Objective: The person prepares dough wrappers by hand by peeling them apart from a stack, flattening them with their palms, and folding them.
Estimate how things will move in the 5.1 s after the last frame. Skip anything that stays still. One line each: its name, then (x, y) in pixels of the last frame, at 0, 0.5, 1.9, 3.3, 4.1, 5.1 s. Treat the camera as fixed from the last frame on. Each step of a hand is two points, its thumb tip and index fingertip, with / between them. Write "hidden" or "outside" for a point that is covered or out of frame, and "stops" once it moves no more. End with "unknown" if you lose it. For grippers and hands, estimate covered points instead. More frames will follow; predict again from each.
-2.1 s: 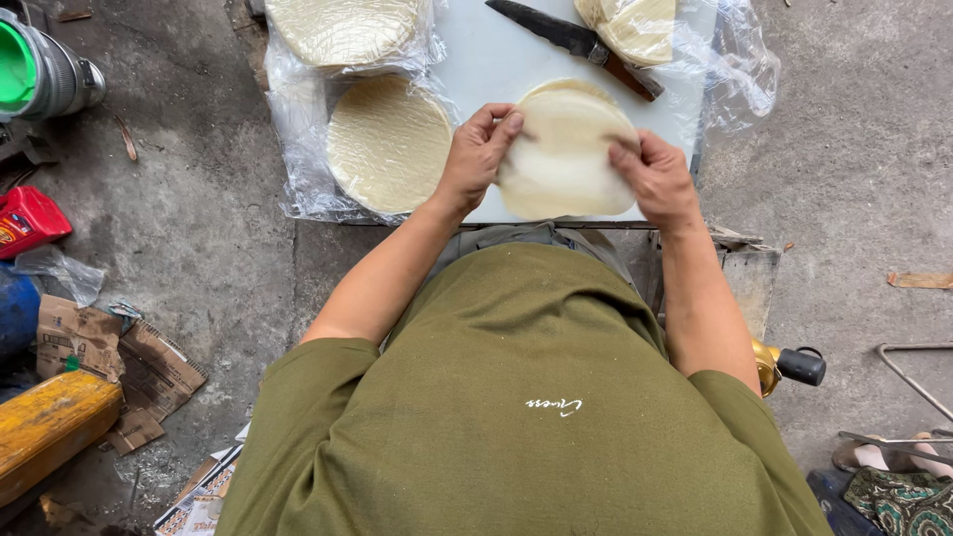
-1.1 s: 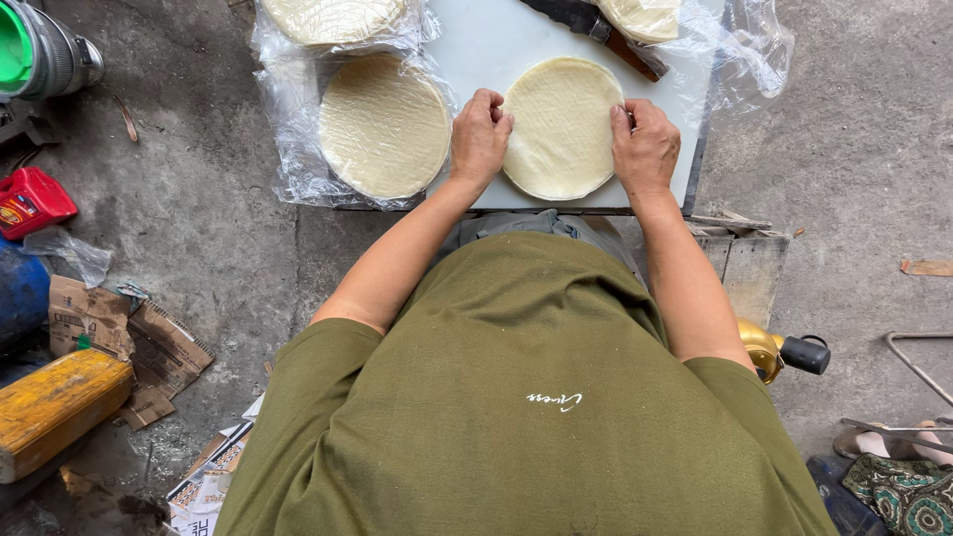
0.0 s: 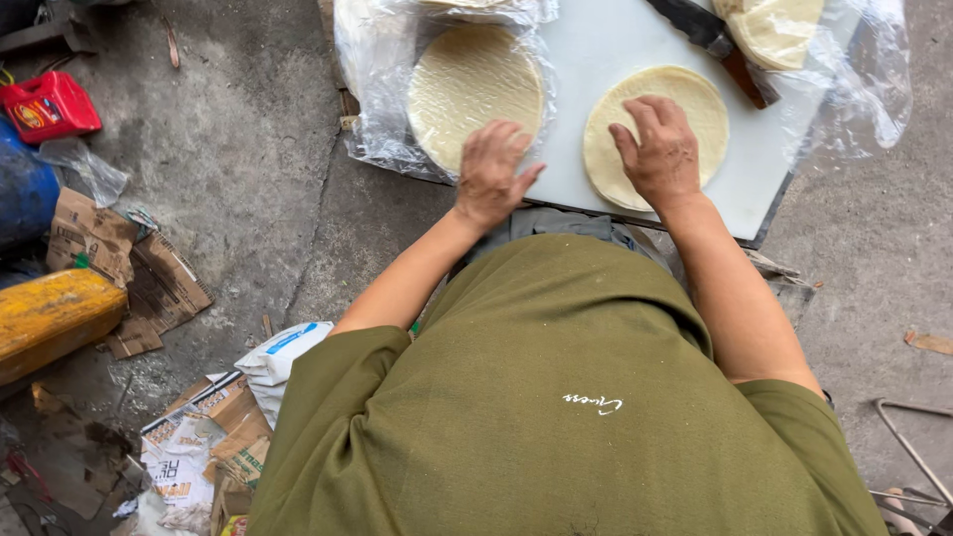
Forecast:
stack of round dough wrappers: (475, 98) (480, 111) (471, 126) (471, 110) (468, 124) (452, 142)
clear plastic bag: (474, 101) (479, 118) (464, 130) (413, 126) (398, 139) (417, 152)
left hand: (543, 166)/(527, 135) (440, 125)/(418, 107) (401, 127)/(394, 90) (379, 139)/(413, 114) (366, 168)/(397, 165) (419, 156)/(411, 135)
right hand: (613, 130)/(629, 105) (554, 94)/(565, 93) (529, 92)/(525, 82) (527, 75)/(542, 75) (522, 85)/(531, 77) (514, 80)/(514, 87)

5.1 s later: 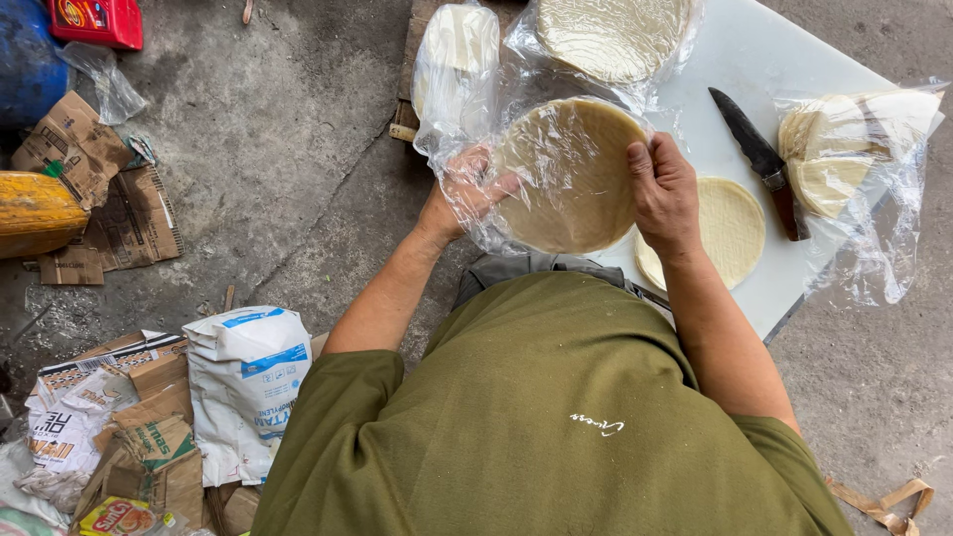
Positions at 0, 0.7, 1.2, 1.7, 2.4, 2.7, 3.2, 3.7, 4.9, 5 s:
stack of round dough wrappers: (570, 176) (566, 196) (533, 116) (582, 92) (649, 113) (643, 162) (565, 157) (565, 144) (596, 190) (594, 191)
clear plastic bag: (536, 174) (541, 193) (525, 131) (604, 132) (662, 157) (653, 200) (610, 183) (613, 162) (673, 210) (670, 210)
left hand: (521, 178)/(512, 158) (502, 185)/(506, 167) (515, 142)/(506, 119) (575, 183)/(550, 140) (618, 240)/(620, 214) (514, 186)/(528, 118) (463, 122)/(511, 97) (456, 129)/(489, 105) (570, 160)/(573, 172) (569, 154)/(574, 164)
right hand: (633, 142)/(622, 147) (647, 131)/(632, 131) (546, 255)/(530, 222) (595, 154)/(616, 99) (588, 148)/(604, 99) (589, 173)/(590, 113) (591, 178)/(645, 128) (614, 172)/(627, 156) (627, 208)/(620, 179) (623, 212)/(613, 190)

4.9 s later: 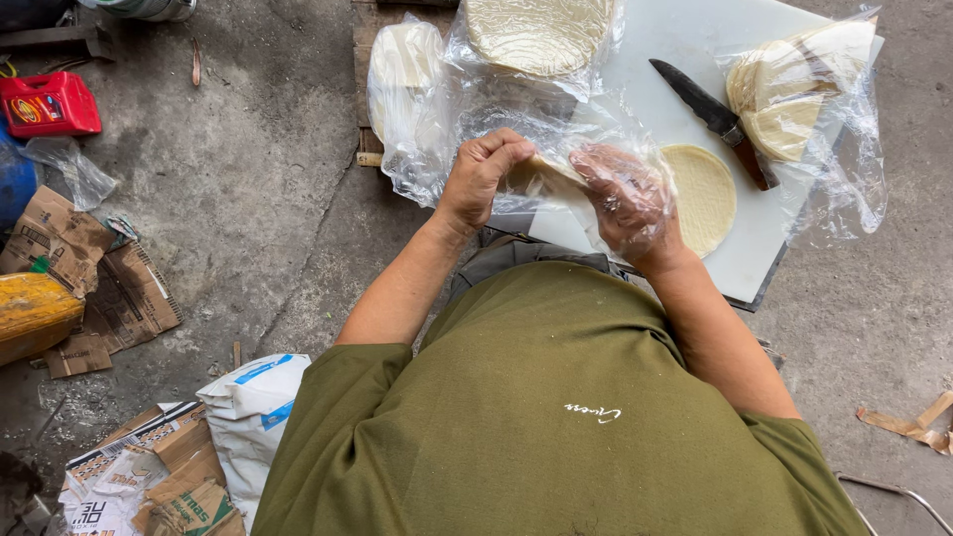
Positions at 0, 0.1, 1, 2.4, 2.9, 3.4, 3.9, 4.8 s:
stack of round dough wrappers: (554, 173) (552, 175) (580, 188) (774, 182) (572, 159) (561, 168) (580, 163) (583, 153)
clear plastic bag: (599, 182) (596, 182) (653, 207) (530, 164) (512, 165) stops
left hand: (525, 148)/(530, 160) (523, 143)/(529, 151) (517, 153)/(523, 144) (544, 177)/(545, 133) (526, 139)/(518, 109) (528, 148)/(518, 122) (557, 148)/(561, 130) (576, 157)/(586, 91)
right hand: (587, 184)/(572, 158) (584, 189)/(568, 170) (625, 182)/(619, 163) (839, 208)/(849, 180) (624, 148)/(618, 138) (601, 139)/(602, 135) (609, 148)/(608, 126) (609, 162)/(624, 108)

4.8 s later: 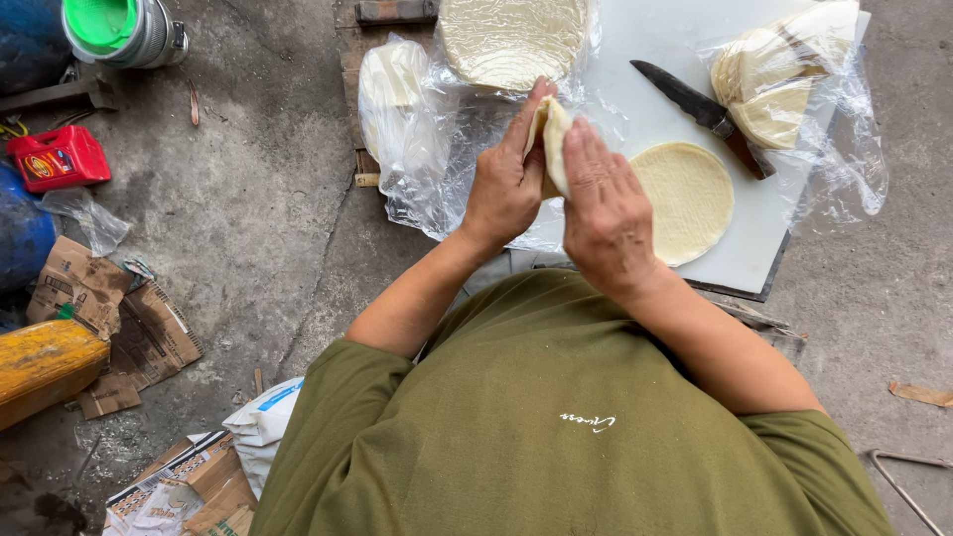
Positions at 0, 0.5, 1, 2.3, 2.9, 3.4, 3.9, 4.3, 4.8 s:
stack of round dough wrappers: (552, 149) (579, 155) (567, 156) (563, 159) (574, 167) (578, 166) (585, 171) (583, 171) (579, 157)
left hand: (551, 153)/(550, 87) (543, 172)/(556, 118) (553, 150)/(557, 101) (562, 146)/(558, 95) (567, 166)/(573, 116) (564, 151)/(565, 99) (577, 172)/(589, 112) (562, 166)/(573, 122) (569, 148)/(576, 94)
right hand: (578, 156)/(581, 100) (610, 122)/(605, 78) (595, 136)/(599, 103) (592, 167)/(596, 123) (604, 158)/(618, 114) (610, 146)/(607, 113) (611, 141)/(638, 92) (622, 131)/(616, 86) (613, 167)/(621, 117)

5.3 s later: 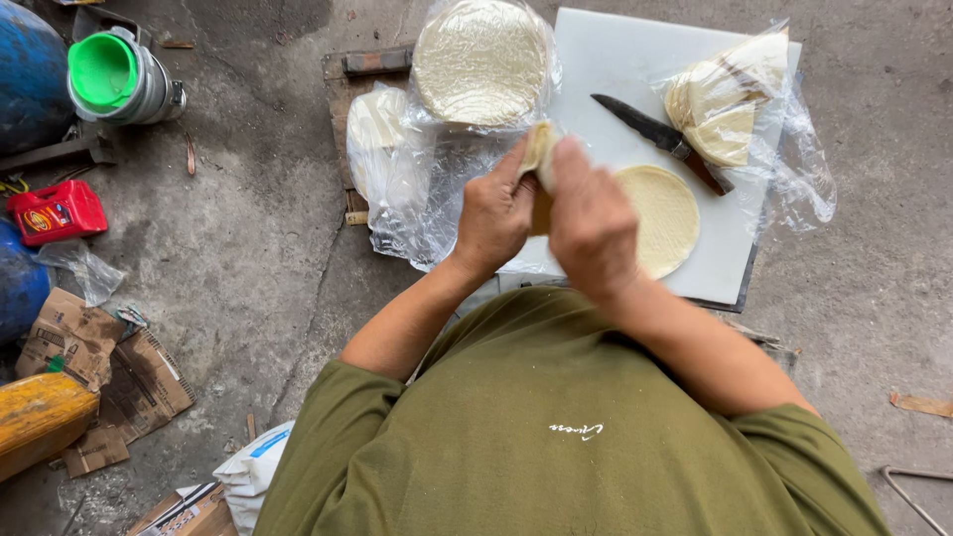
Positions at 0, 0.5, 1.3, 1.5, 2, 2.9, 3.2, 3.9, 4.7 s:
stack of round dough wrappers: (541, 174) (551, 191) (546, 179) (556, 184) (542, 169) (554, 169) (555, 177) (549, 169) (552, 163)
left hand: (542, 175)/(542, 129) (527, 177)/(526, 140) (535, 194)/(547, 141) (532, 198)/(540, 149) (528, 166)/(527, 114) (524, 178)/(528, 132) (536, 171)/(541, 132) (543, 191)/(551, 126) (547, 167)/(547, 115)
right hand: (564, 174)/(571, 128) (589, 165)/(588, 139) (562, 169)/(573, 129) (580, 140)/(575, 105) (572, 161)/(567, 125) (594, 150)/(591, 110) (584, 159)/(578, 135) (558, 168)/(585, 122) (577, 170)/(588, 120)

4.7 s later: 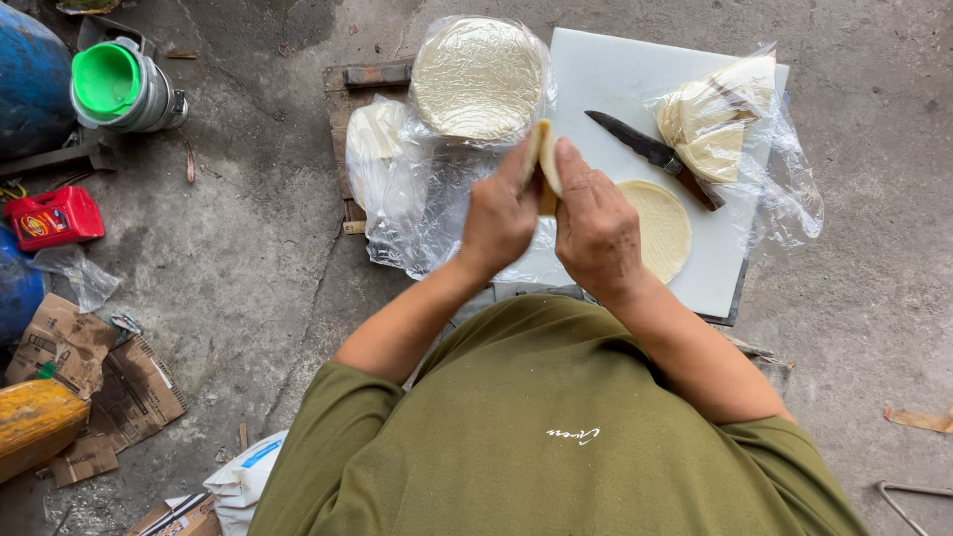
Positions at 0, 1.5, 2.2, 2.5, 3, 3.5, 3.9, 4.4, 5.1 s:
stack of round dough wrappers: (545, 168) (551, 162) (561, 188) (550, 182) (555, 184) (556, 176) (538, 173) (569, 178) (558, 179)
left hand: (540, 172)/(539, 122) (552, 182)/(554, 132) (522, 175)/(524, 153) (534, 166)/(540, 136) (548, 186)/(552, 133) (527, 178)/(531, 142) (543, 158)/(540, 117) (553, 188)/(557, 131) (536, 169)/(533, 126)
right hand: (569, 175)/(578, 125) (570, 176)/(583, 128) (605, 163)/(602, 141) (582, 178)/(576, 136) (567, 171)/(587, 121) (602, 158)/(600, 116) (569, 182)/(563, 141) (572, 158)/(606, 103) (584, 171)/(577, 130)

